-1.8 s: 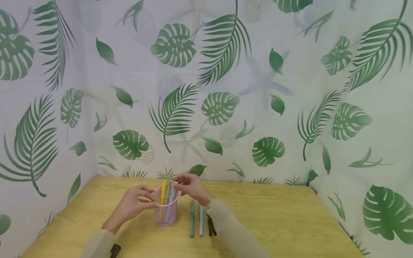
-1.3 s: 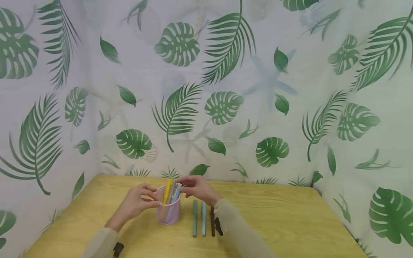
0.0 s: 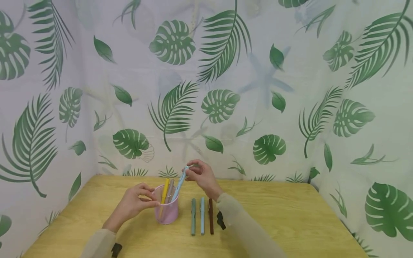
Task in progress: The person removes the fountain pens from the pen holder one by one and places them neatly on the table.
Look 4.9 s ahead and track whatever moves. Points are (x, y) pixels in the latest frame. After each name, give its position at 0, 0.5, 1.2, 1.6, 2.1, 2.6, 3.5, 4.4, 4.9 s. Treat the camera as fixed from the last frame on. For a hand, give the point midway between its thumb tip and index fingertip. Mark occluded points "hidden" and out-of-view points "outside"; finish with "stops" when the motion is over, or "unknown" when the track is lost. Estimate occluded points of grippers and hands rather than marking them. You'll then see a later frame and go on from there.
light blue fountain pen: (179, 185) (182, 183) (191, 180) (198, 188) (206, 191) (213, 196) (221, 207) (221, 215) (220, 217)
right hand: (195, 165) (199, 162) (206, 160) (209, 163) (214, 166) (219, 170) (224, 182) (223, 191) (222, 194)

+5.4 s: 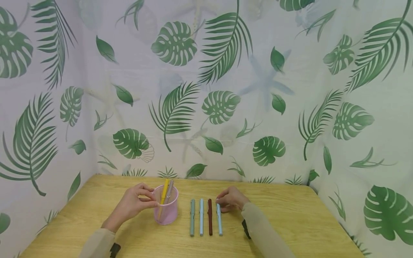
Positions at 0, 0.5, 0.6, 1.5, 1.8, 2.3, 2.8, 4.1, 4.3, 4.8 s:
right hand: (222, 195) (222, 195) (223, 194) (214, 185) (207, 183) (195, 183) (190, 183) (182, 178) stops

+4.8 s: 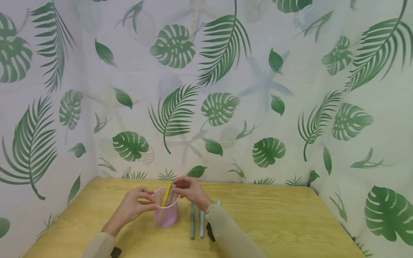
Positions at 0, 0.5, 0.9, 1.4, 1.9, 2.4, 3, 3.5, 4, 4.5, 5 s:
pinkish-gray fountain pen: (169, 201) (171, 200) (173, 195) (179, 190) (183, 186) (195, 186) (205, 193) (211, 198) (217, 203) (222, 208) (226, 212)
right hand: (182, 182) (185, 178) (188, 175) (196, 168) (205, 164) (211, 164) (213, 168) (218, 172) (221, 177) (224, 181) (228, 186)

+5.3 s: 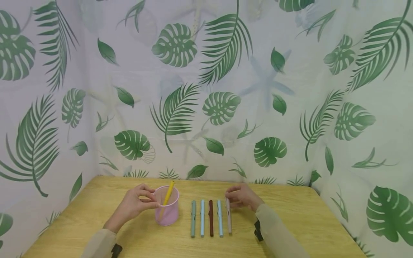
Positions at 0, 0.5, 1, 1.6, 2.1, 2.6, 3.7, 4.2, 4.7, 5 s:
pinkish-gray fountain pen: (228, 215) (228, 216) (227, 217) (226, 216) (226, 215) (229, 215) (224, 216) (222, 209) stops
right hand: (231, 189) (231, 192) (230, 195) (229, 196) (229, 196) (230, 195) (231, 195) (230, 188) (221, 185) (216, 187)

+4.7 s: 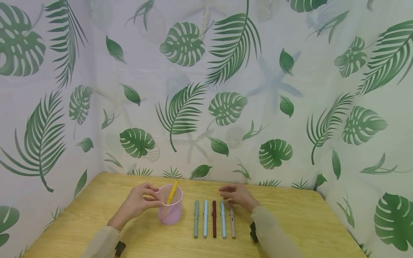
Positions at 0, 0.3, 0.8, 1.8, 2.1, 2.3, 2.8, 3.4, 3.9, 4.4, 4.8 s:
right hand: (225, 186) (220, 187) (212, 186) (194, 181) (190, 180) (190, 179) (186, 178) (186, 180) (186, 182) (188, 182) (191, 177)

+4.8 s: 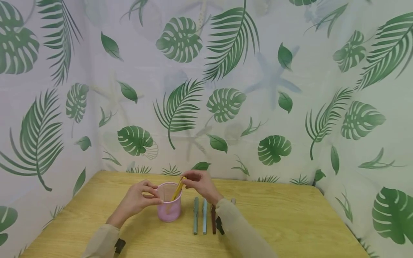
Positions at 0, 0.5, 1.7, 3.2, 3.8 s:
yellow fountain pen: (176, 194) (183, 184) (210, 190) (242, 217) (245, 217)
right hand: (190, 174) (201, 166) (219, 167) (242, 190) (244, 194)

